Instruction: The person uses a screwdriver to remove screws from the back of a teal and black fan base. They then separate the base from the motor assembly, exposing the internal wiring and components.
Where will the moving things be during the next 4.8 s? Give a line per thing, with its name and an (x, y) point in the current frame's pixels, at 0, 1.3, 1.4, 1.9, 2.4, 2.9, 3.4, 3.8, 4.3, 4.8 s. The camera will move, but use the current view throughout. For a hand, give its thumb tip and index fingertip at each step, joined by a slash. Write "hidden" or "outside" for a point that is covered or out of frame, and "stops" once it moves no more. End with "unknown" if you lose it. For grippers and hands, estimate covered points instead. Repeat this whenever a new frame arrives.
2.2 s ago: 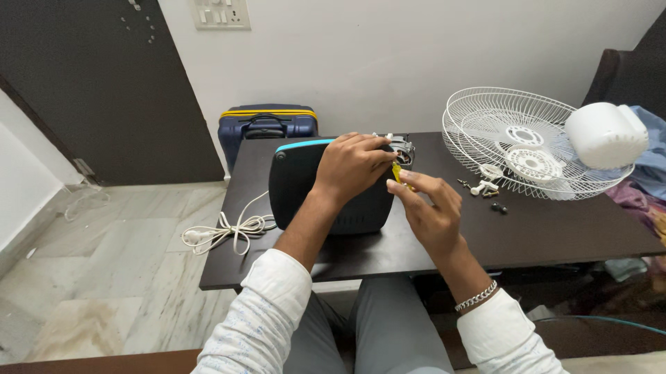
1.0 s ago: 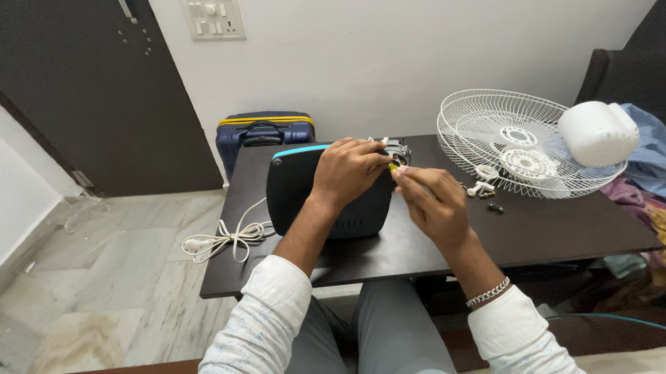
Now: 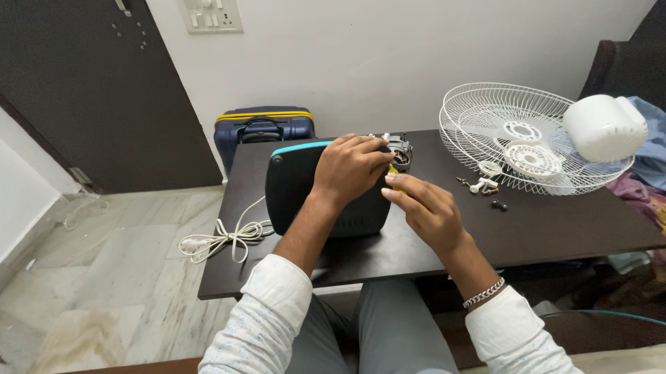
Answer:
right hand: (393, 192)/(387, 189) (409, 186)/(410, 172) (410, 186)/(410, 171) (406, 182)/(401, 165) (404, 187)/(402, 181) (400, 182)/(391, 173) (410, 179)/(398, 166) (414, 177)/(409, 161) (405, 185)/(402, 176) (404, 183)/(398, 176)

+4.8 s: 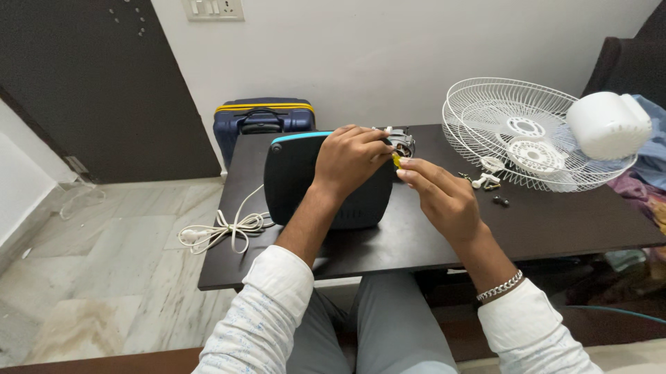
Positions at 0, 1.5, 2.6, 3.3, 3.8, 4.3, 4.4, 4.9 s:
yellow-handled screwdriver: (398, 161) (395, 162) (467, 182) (524, 203) (523, 201) (493, 199) (464, 206) (404, 218)
small black rubber foot with screw: (496, 198) (496, 198) (496, 198) (496, 198) (500, 195) (477, 190) (448, 198) (372, 231)
left hand: (389, 151)/(387, 150) (392, 153)/(388, 150) (387, 159)/(385, 144) (386, 157)/(392, 145) (386, 154)/(390, 145) (381, 146)/(383, 133) (350, 146)/(350, 135) (273, 224)/(261, 203)
right hand: (410, 175)/(404, 168) (401, 176)/(399, 169) (506, 157)/(494, 160) (501, 204)/(509, 193) (500, 206)/(508, 201) (472, 200)/(472, 195) (444, 207)/(442, 204) (381, 223)/(383, 215)

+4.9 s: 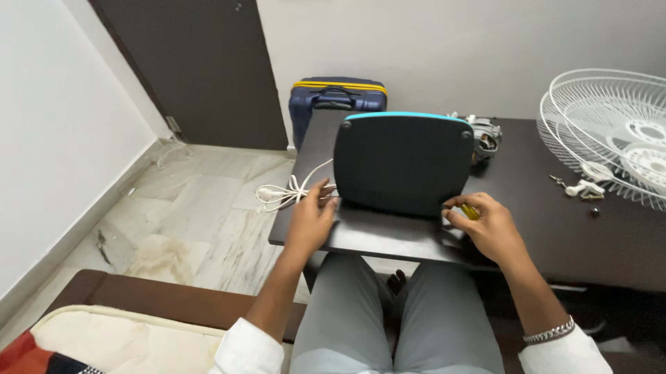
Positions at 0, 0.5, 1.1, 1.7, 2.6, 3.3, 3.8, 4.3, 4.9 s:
teal and black fan base: (402, 164) (433, 160) (437, 157) (441, 159) (440, 163) (438, 163) (437, 159) (437, 160) (432, 157)
yellow-handled screwdriver: (470, 212) (477, 216) (406, 206) stops
small black rubber foot with screw: (444, 210) (454, 210) (384, 202) (384, 203) (385, 208) (385, 205) (384, 204) (383, 205) (384, 200)
left hand: (336, 196)/(329, 174) (380, 191)/(367, 169) (382, 185)/(372, 180) (385, 189)/(375, 184) (387, 193)/(377, 186) (386, 194)/(376, 187) (386, 194)/(378, 186) (381, 207)/(373, 181) (381, 205)/(369, 178)
right hand: (445, 212)/(447, 205) (456, 218)/(462, 208) (389, 206)/(392, 199) (391, 209)/(393, 200) (391, 211)/(395, 204) (390, 206)/(394, 204) (390, 207)/(396, 205) (391, 207)/(399, 200) (395, 210)/(395, 196)

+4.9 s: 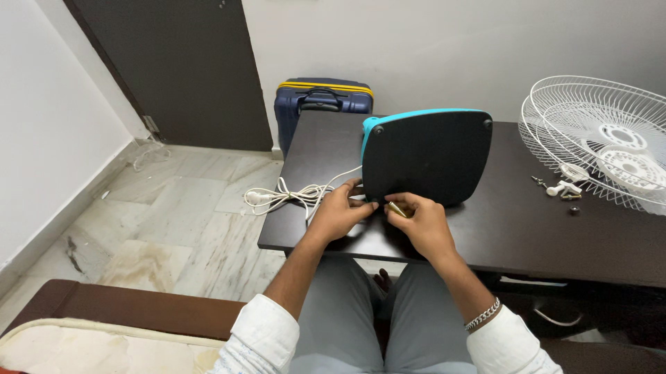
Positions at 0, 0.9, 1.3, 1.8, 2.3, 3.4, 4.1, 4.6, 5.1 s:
yellow-handled screwdriver: (398, 210) (481, 184) (479, 187) (479, 189) (480, 191) (461, 215) (394, 236) (387, 235) (390, 230)
small black rubber foot with screw: (378, 202) (366, 196) (363, 197) hidden hidden (371, 200) stops
right hand: (388, 212)/(388, 198) (452, 178)/(463, 175) (450, 182)/(464, 177) (451, 181)/(467, 173) (452, 183)/(469, 176) (483, 200)/(461, 209) (381, 232)/(392, 230) (377, 233)/(380, 226) (380, 228)/(379, 217)

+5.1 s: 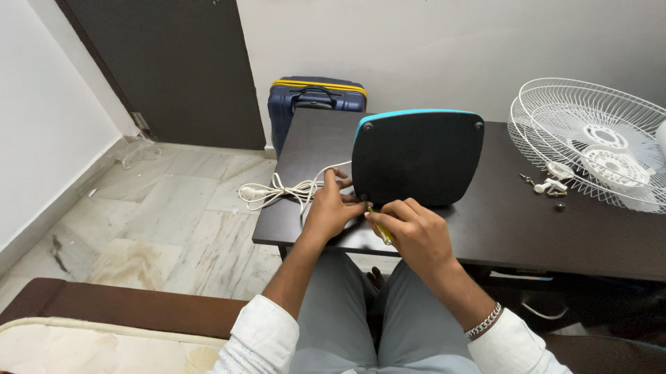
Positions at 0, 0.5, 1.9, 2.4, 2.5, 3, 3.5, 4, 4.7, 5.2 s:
left hand: (368, 203)/(344, 177) (366, 204)/(368, 193) stops
right hand: (372, 224)/(370, 213) (369, 225)/(373, 213) (377, 236)/(372, 233) (375, 245)/(368, 246) (374, 247)/(367, 245) (368, 243)/(357, 243) (371, 242)/(360, 241) (371, 241)/(357, 241) (369, 242)/(356, 241) (372, 246)/(373, 236)

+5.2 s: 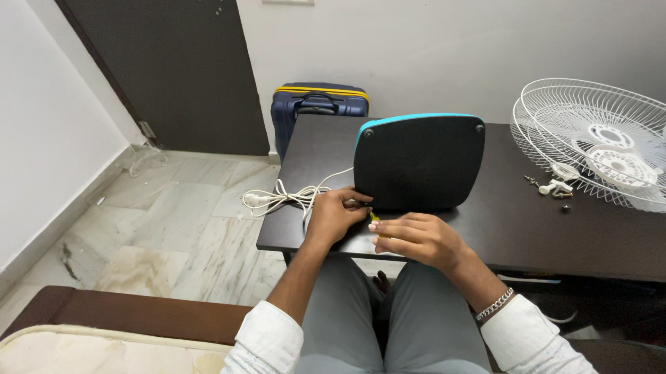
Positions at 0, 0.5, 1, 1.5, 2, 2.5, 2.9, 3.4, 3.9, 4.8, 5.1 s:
yellow-handled screwdriver: (375, 220) (381, 235) (386, 230) (375, 217) (374, 218) (370, 226) (369, 220) (372, 221) (382, 222) (594, 194) (586, 207)
left hand: (368, 210)/(369, 198) (368, 210)/(368, 199) (367, 209)/(368, 196) (367, 210)/(368, 197) (367, 211)/(367, 198) (366, 210)/(366, 198) (365, 209)/(366, 198) (366, 210)/(366, 198) (366, 211)/(365, 199) (357, 190)/(347, 182) (392, 193)/(384, 190)
right hand: (376, 249)/(376, 239) (377, 246)/(382, 236) (381, 239)/(375, 237) (386, 237)/(374, 228) (382, 236)/(371, 228) (372, 248)/(362, 247) (374, 245)/(363, 238) (377, 242)/(373, 239) (373, 236)/(395, 241) (570, 178)/(574, 185) (558, 202)/(576, 204)

